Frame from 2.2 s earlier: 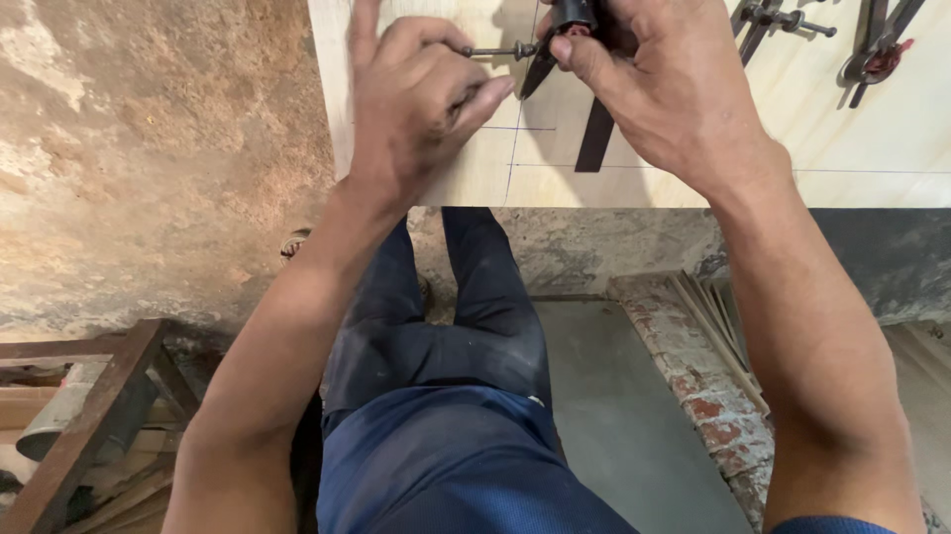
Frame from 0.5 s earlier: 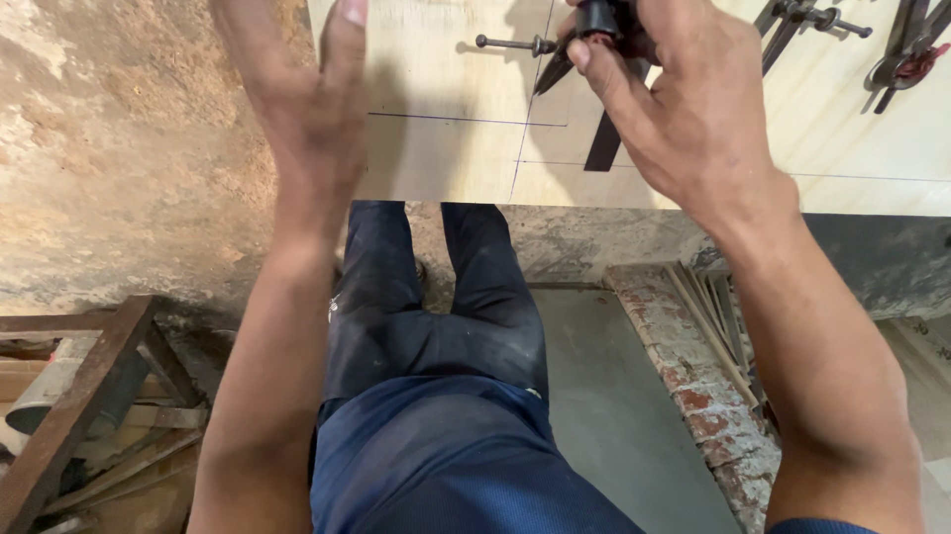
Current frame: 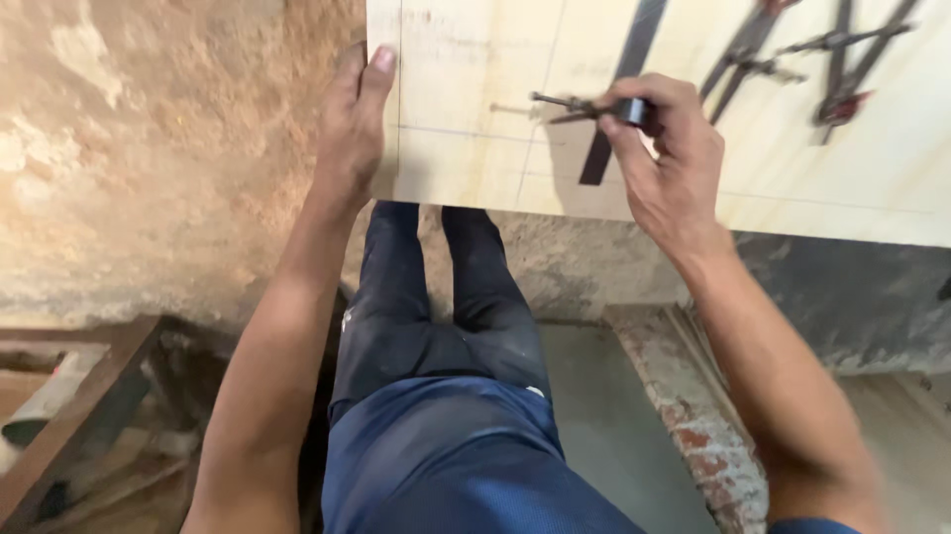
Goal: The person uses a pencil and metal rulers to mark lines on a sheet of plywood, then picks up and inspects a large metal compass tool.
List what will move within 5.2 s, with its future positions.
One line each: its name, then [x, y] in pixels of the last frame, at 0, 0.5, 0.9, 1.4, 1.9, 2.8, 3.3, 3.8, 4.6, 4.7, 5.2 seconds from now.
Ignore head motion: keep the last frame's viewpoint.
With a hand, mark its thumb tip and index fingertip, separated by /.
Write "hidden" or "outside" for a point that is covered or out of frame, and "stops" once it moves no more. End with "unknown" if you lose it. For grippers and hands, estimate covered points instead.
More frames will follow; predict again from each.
dark metal spring compass with adjusting screw: [602, 110] [590, 174] [456, 2] outside hidden hidden hidden hidden hidden hidden hidden
left hand: [387, 55]/[409, 48] [341, 235]/[335, 225] [39, 140]/[35, 127] outside unknown
right hand: [615, 109]/[633, 87] [602, 172]/[614, 136] unknown

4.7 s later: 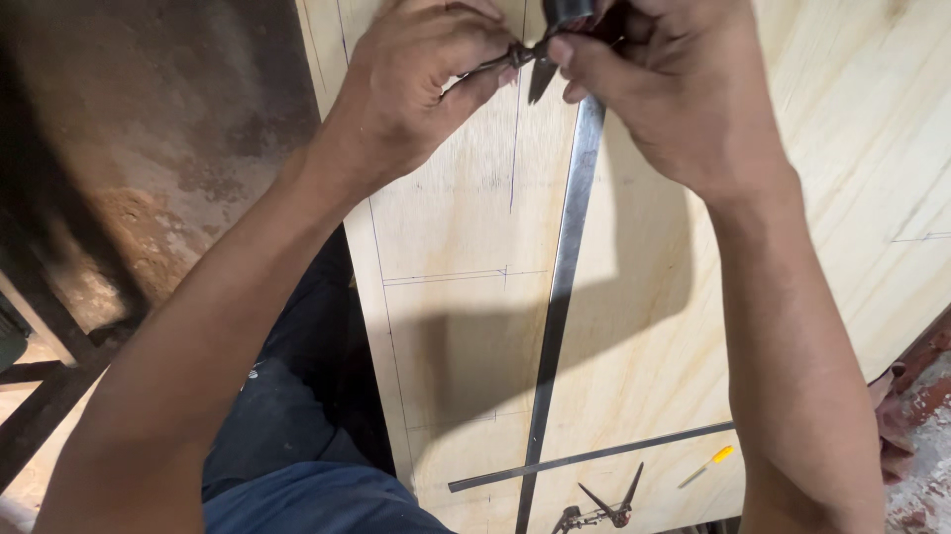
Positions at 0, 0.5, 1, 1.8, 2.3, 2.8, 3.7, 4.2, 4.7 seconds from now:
dark metal spring compass with adjusting screw: [551, 44] [543, 41] [536, 41] [565, 52] [609, 376] [523, 478] [508, 412] stops
left hand: [524, 78]/[520, 53] [502, 65]/[506, 44] [497, 59]/[513, 33] [518, 84]/[519, 50] [589, 328]/[607, 322] [489, 483]/[491, 465] [494, 409]/[484, 408] stops
right hand: [568, 46]/[582, 38] [566, 33]/[555, 30] [569, 28]/[555, 32] [585, 57]/[588, 24] [602, 398]/[628, 354] [518, 479]/[529, 464] [501, 415]/[507, 413] [503, 412]/[508, 409] [509, 410]/[518, 407]

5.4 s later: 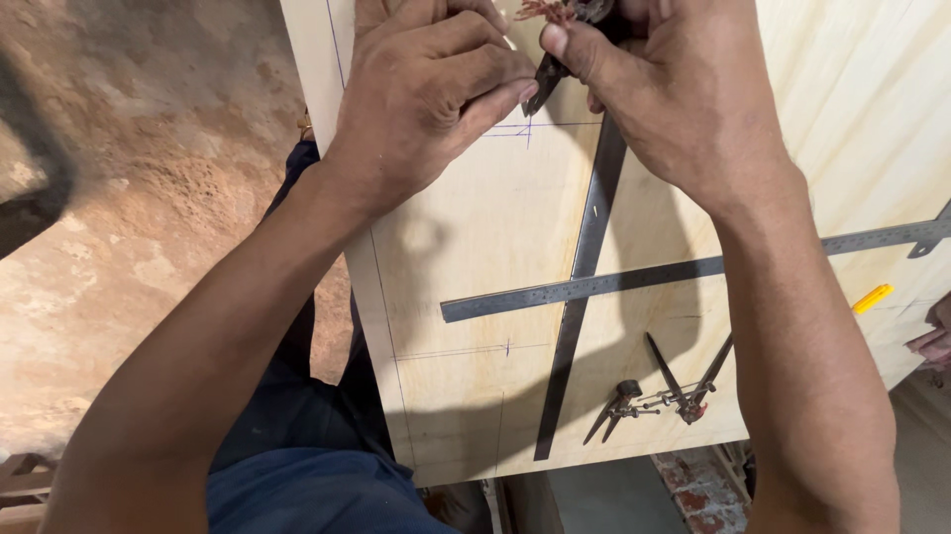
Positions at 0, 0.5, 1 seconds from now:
dark metal spring compass with adjusting screw: [556, 59] [556, 58] [574, 71]
left hand: [524, 94]/[509, 82] [523, 98]/[517, 79] [539, 108]/[533, 88]
right hand: [551, 27]/[562, 22] [553, 30]/[571, 17] [563, 73]/[595, 18]

